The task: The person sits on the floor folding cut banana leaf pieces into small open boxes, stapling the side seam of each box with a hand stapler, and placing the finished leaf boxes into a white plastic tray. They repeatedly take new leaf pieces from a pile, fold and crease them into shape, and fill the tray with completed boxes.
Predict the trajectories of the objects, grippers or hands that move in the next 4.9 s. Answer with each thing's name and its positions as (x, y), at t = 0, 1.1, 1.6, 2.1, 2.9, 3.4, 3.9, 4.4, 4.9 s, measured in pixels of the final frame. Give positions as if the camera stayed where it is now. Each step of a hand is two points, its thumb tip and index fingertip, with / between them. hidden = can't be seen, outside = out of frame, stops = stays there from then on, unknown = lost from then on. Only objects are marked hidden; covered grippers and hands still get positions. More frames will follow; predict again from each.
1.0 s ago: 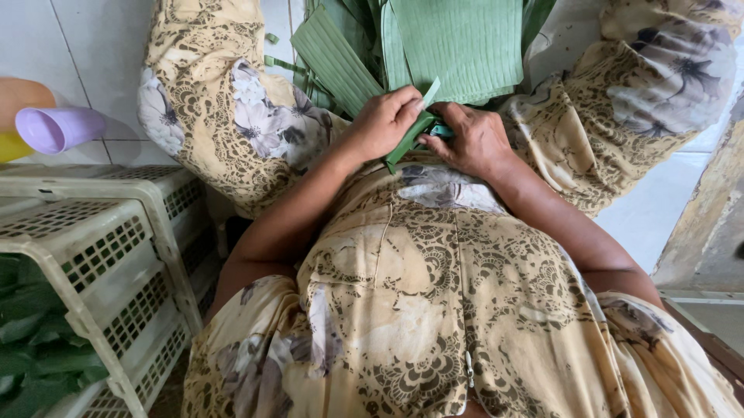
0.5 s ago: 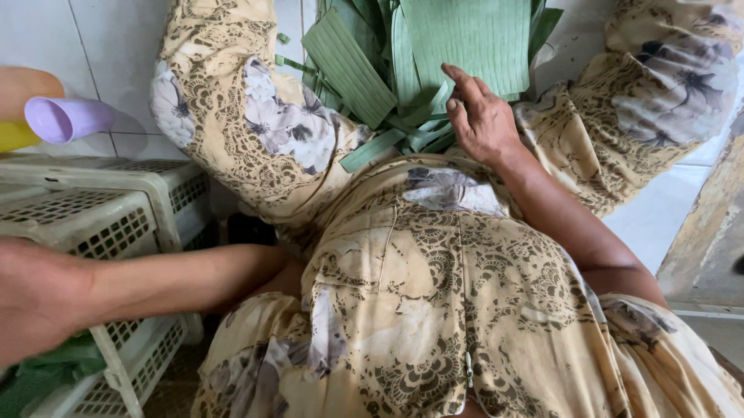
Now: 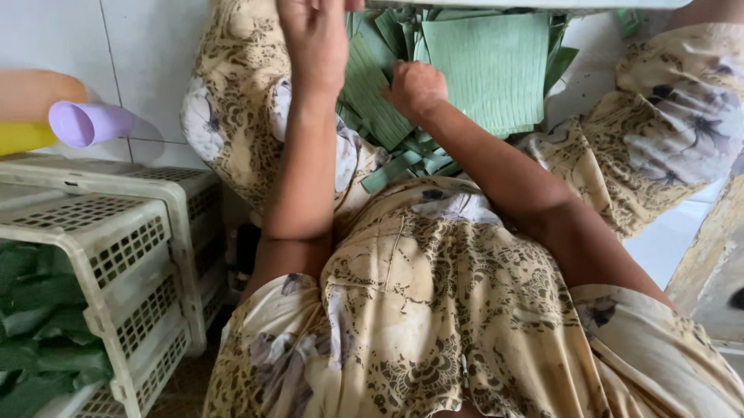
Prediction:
small teal hand stapler: hidden (488, 85) (494, 99) hidden hidden hidden hidden hidden (518, 88)
rectangular banana leaf strip: (372, 91) (468, 40) (306, 11) (418, 58) (436, 57) (459, 25) (451, 50) (457, 81) (486, 81)
dark green banana leaf roll: hidden hidden hidden hidden (438, 49) (492, 50) hidden hidden hidden
right hand: (384, 90)/(399, 80) (472, 79)/(480, 72) (479, 85)/(471, 86) outside (451, 69)/(450, 48) (488, 61)/(502, 59) (459, 98)/(455, 73) (470, 100)/(484, 81) (489, 82)/(493, 75)

